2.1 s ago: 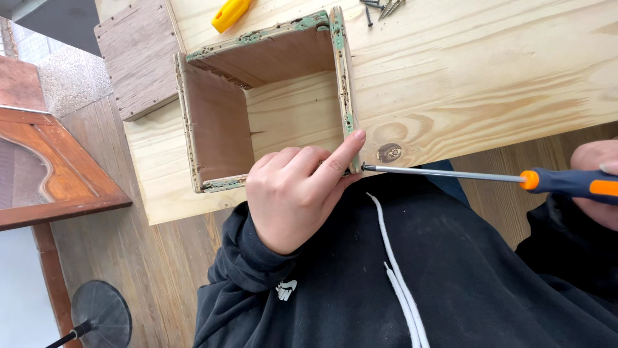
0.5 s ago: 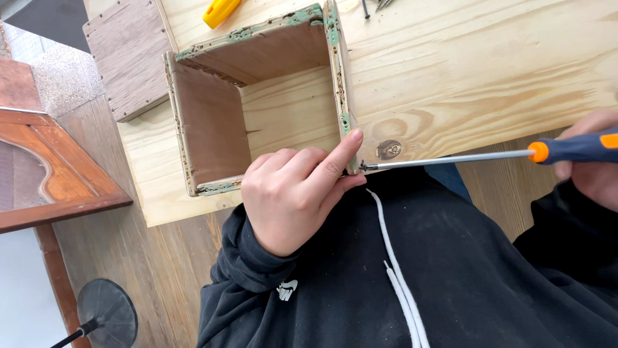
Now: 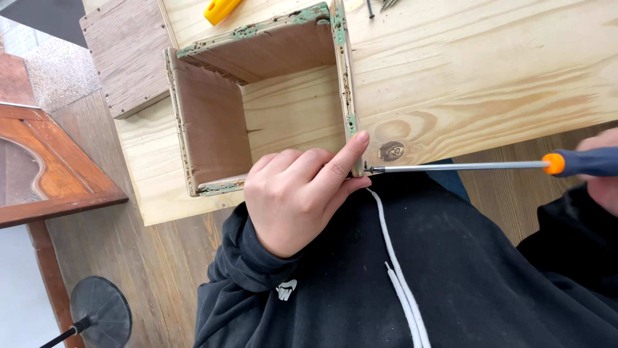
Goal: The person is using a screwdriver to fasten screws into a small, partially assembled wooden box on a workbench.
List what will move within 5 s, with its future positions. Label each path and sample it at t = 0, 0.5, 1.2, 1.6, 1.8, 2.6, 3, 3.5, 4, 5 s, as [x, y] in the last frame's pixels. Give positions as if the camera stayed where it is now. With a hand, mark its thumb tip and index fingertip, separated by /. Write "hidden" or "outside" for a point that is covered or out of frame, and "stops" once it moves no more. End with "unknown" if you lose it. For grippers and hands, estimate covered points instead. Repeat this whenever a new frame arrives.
blue and orange screwdriver: [550, 163] [554, 166] [561, 169] [553, 164] [549, 162] [552, 162] [555, 165] [553, 165] [542, 167] [516, 171]
right hand: [585, 163]/[617, 164] [592, 159]/outside [612, 192]/[602, 196] [599, 186]/[612, 183] [581, 178]/[607, 173] outside/[610, 156] [600, 170]/[597, 175] [602, 148]/[598, 161] unknown

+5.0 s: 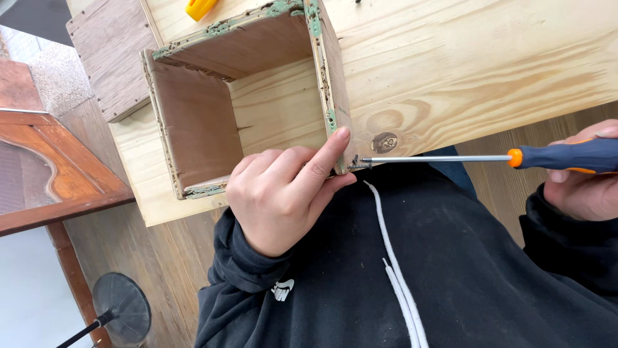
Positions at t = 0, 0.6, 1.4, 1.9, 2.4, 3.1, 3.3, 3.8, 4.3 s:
blue and orange screwdriver: [515, 158] [509, 159] [517, 150] [519, 151] [520, 149] [519, 149] [522, 155] [524, 148] [542, 151]
right hand: outside/[594, 134] outside/[595, 144] outside/[579, 136] outside/[593, 126] outside/[593, 126] outside/[616, 98] [611, 170]/[594, 152] outside/[586, 106] outside/[585, 170]

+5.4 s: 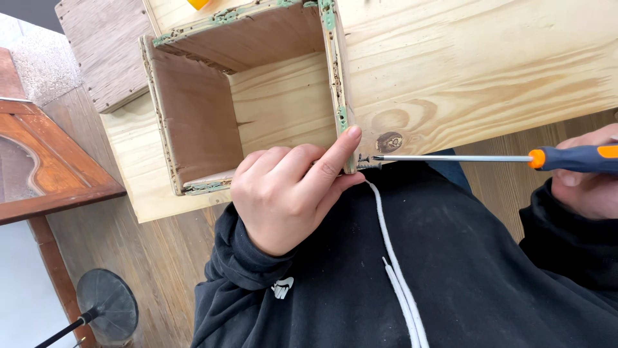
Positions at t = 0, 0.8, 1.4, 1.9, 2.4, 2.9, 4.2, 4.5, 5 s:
blue and orange screwdriver: [536, 159] [526, 151] [519, 145] [520, 142] [505, 152] [498, 146] [502, 131] stops

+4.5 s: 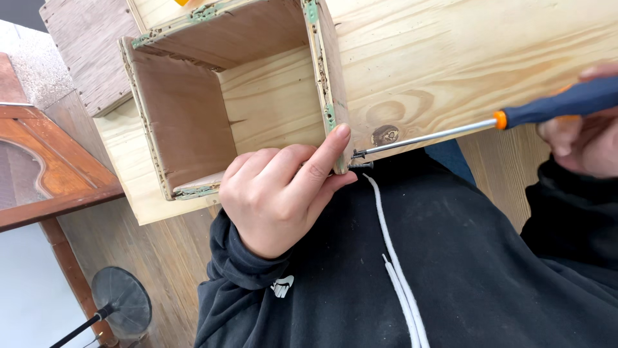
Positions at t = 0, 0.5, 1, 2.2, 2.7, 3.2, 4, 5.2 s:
blue and orange screwdriver: [500, 120] [501, 122] [503, 125] [508, 128] [506, 122] [508, 121] [513, 120] [518, 133]
right hand: outside/[584, 70] [611, 107]/[576, 82] [615, 96]/[577, 73] [611, 102]/[587, 95] outside/[595, 78] outside/[586, 78] outside/[599, 72] outside/[592, 87]

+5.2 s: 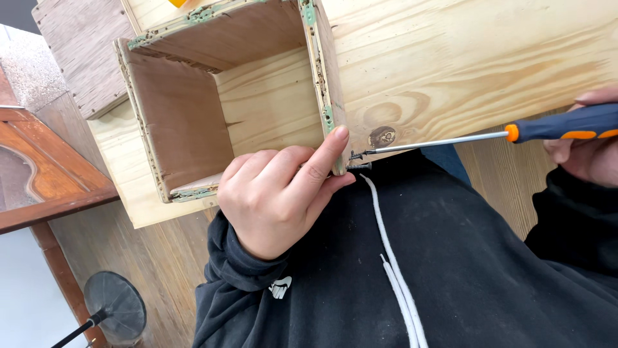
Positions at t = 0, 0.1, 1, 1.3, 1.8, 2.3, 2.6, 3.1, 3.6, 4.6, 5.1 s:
blue and orange screwdriver: [512, 133] [522, 133] [482, 147] [480, 146] [486, 150] [485, 136] [484, 143] [488, 139] [488, 134] [498, 128] [498, 123]
right hand: outside/[582, 88] outside/[585, 103] [593, 126]/[555, 129] [588, 124]/[548, 128] [594, 163]/[579, 129] [591, 146]/[566, 106] [607, 145]/[567, 100] [612, 129]/[578, 100] [599, 113]/[575, 81] outside/[592, 61] outside/[595, 63]

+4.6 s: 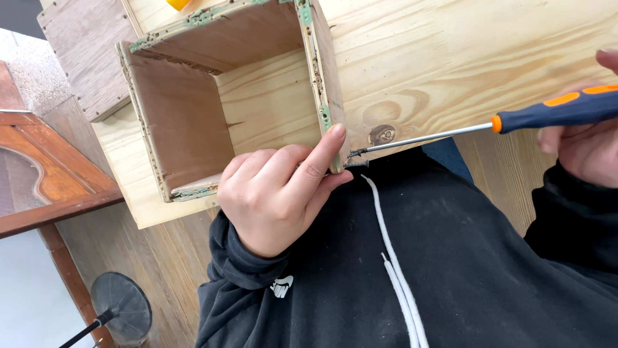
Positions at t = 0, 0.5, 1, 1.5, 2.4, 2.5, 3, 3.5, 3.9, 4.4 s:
blue and orange screwdriver: [496, 124] [496, 119] [588, 14] [496, 66] stops
dark metal screw: hidden hidden [352, 170] [341, 174] [355, 16] [309, 23] stops
dark metal screw: hidden hidden [352, 168] hidden hidden hidden [341, 167] [327, 87] [313, 12] [313, 12]
left hand: [348, 164]/[336, 130] [348, 163]/[336, 131] [348, 171]/[336, 137] [343, 179]/[327, 136] [334, 177]/[326, 139] stops
right hand: outside/[592, 56] outside/[596, 57] outside [366, 154]/[373, 138] [384, 7]/[397, 0] [365, 39]/[371, 25] [367, 156]/[367, 152] [389, 117]/[392, 111] [360, 73]/[359, 51] [363, 158]/[370, 149]

